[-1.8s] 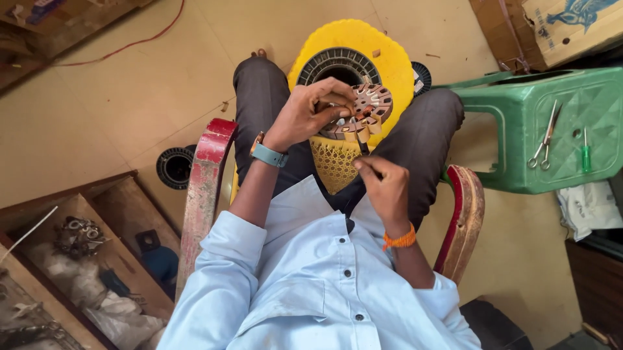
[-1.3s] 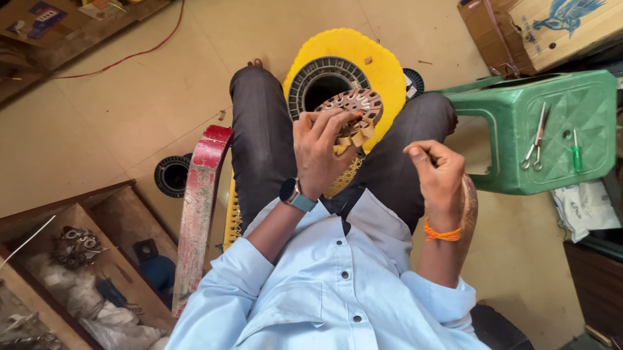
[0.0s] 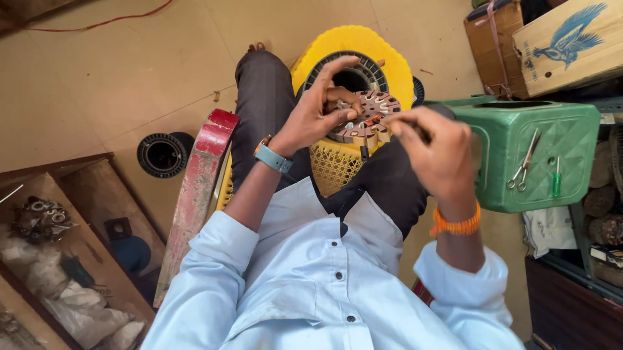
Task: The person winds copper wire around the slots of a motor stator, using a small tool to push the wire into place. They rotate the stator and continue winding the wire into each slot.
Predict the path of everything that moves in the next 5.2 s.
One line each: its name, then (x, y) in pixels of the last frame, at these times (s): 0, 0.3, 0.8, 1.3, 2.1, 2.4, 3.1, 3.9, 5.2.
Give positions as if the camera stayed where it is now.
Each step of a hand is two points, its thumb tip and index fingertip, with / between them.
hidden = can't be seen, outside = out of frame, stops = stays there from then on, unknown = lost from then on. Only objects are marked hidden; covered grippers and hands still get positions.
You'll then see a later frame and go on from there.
thin copper wire: (380, 122) (370, 157) (380, 150) (390, 143) hidden hidden (355, 147) (386, 127) (370, 120)
left hand: (355, 114)/(351, 56) (349, 121)/(351, 67) (350, 116)/(358, 90) (378, 143)/(359, 107) (354, 147)/(349, 85) (365, 121)/(351, 55) (350, 124)/(362, 99) (347, 127)/(363, 117) (360, 113)/(341, 47)
right hand: (397, 123)/(400, 116) (379, 164)/(380, 162) (363, 155)/(359, 155) (410, 152)/(404, 153) (363, 88)/(360, 83) (372, 94)/(379, 88) (360, 157)/(359, 155) (402, 132)/(402, 126) (359, 75)/(363, 71)

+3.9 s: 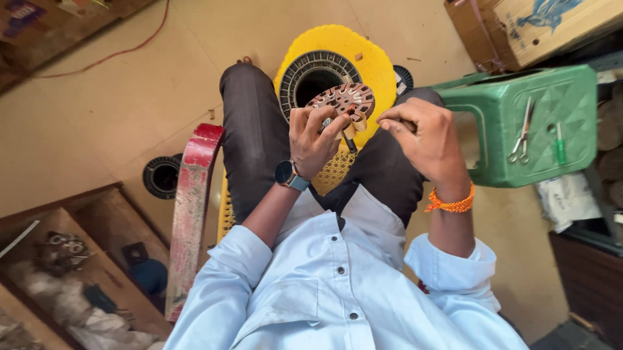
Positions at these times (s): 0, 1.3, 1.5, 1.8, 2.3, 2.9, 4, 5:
thin copper wire: (370, 121) (352, 115) (348, 115) (384, 139) (348, 172) (380, 162) (364, 134) (376, 141)
left hand: (335, 126)/(346, 114) (342, 111)/(316, 49) (338, 116)/(323, 55) (328, 111)/(314, 51) (327, 117)/(328, 65) (350, 155)/(335, 104) (355, 152)/(332, 112) (355, 153)/(340, 123)
right hand: (387, 123)/(386, 117) (336, 73)/(339, 69) (354, 114)/(357, 107) (405, 146)/(407, 141) (356, 193)/(352, 191) (400, 169)/(396, 169) (371, 135)/(373, 130) (380, 146)/(387, 139)

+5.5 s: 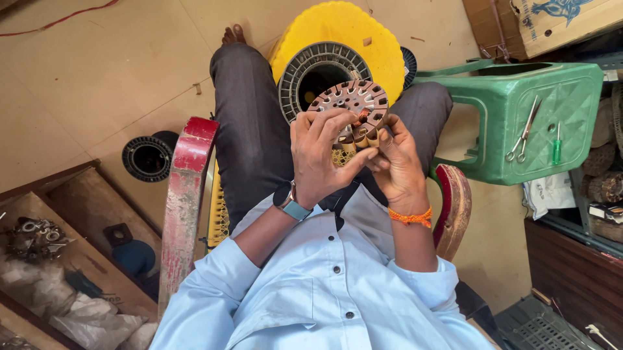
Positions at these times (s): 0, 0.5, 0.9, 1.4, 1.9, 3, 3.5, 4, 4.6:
slotted round motor stator: (352, 109) (349, 110) (350, 109) (349, 109) (349, 108) (331, 100) (333, 99) (332, 102) (331, 109)
thin copper wire: (377, 136) (372, 138) (375, 136) (371, 132) (365, 130) hidden hidden hidden hidden
left hand: (372, 151)/(351, 117) (370, 145)/(348, 118) (370, 146)/(348, 117) (369, 146)/(347, 121) (365, 145)/(349, 114) (335, 126)/(332, 108) (336, 129)/(333, 116) (330, 131)/(328, 118) (326, 133)/(322, 126)
right hand: (387, 130)/(383, 122) (379, 141)/(380, 135) (386, 138)/(385, 137) (378, 134)/(383, 133) (372, 133)/(381, 136) (339, 129)/(332, 121) (338, 126)/(337, 123) (334, 130)/(330, 125) (334, 139)/(333, 136)

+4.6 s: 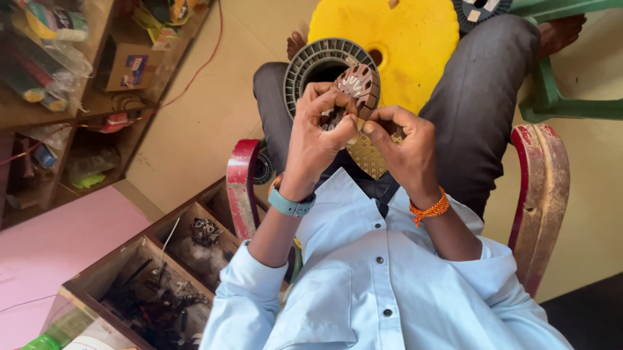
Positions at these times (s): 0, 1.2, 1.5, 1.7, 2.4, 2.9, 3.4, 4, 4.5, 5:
slotted round motor stator: (354, 92) (348, 94) (350, 89) (351, 90) (364, 86) (367, 80) (371, 82) (377, 82) (376, 86) (362, 83)
left hand: (350, 121)/(347, 114) (352, 130)/(349, 112) (361, 127)/(350, 104) (362, 140)/(338, 107) (354, 121)/(338, 95) (349, 108)/(341, 61) (370, 100)/(334, 68) (373, 93)/(340, 71) (364, 106)/(350, 87) (351, 93)/(326, 59)
right hand: (364, 123)/(369, 118) (381, 171)/(367, 122) (402, 148)/(376, 109) (415, 140)/(390, 102) (391, 117)/(387, 92) (390, 122)/(390, 117) (423, 135)/(422, 129) (428, 94)/(430, 91) (523, 77)/(505, 70) (397, 119)/(387, 107)

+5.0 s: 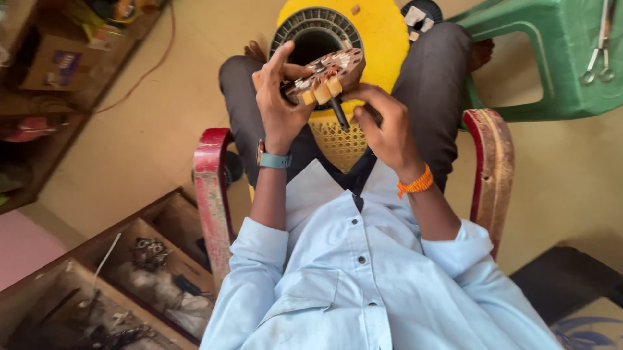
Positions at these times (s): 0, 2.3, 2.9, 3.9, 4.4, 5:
slotted round motor stator: (326, 77) (313, 42) (313, 42) (312, 41) (322, 42) (322, 44)
left hand: (315, 86)/(292, 51) (316, 56)/(299, 30) (310, 63)/(294, 28) (321, 52)/(297, 17) (328, 50)/(308, 24) (329, 52)/(309, 28)
right hand: (358, 110)/(349, 99) outside (347, 85)/(335, 70) (311, 95)/(307, 99) (377, 53)/(369, 66) (378, 79)/(368, 87)

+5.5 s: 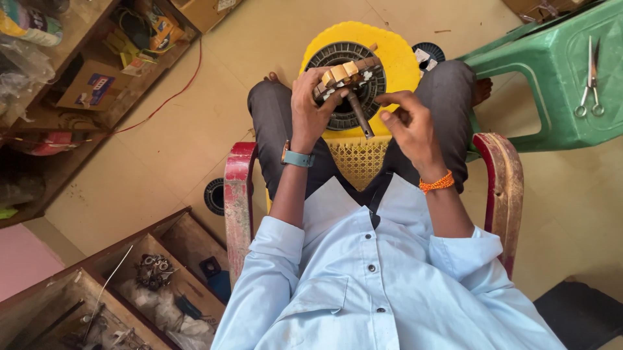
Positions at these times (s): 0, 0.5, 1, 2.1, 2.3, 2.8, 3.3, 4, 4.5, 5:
slotted round motor stator: (348, 78) (350, 79) (351, 80) (356, 101) (353, 102) (349, 101) (347, 102) (349, 101) (359, 99) (352, 82)
left hand: (350, 85)/(336, 64) (351, 89)/(341, 73) (349, 90)/(339, 76) (336, 118)/(337, 78) (332, 127)/(318, 115) (356, 126)/(337, 142) (343, 123)/(333, 134) (352, 152)/(346, 137) (345, 122)/(359, 83) (351, 95)/(343, 61)
right hand: (378, 109)/(377, 96) (377, 92)/(377, 90) (369, 113)/(368, 112) (391, 116)/(387, 112) (385, 123)/(382, 116) (357, 107)/(355, 106) (374, 106)/(370, 105) (374, 110)/(369, 106) (399, 111)/(391, 115) (393, 92)/(384, 91)

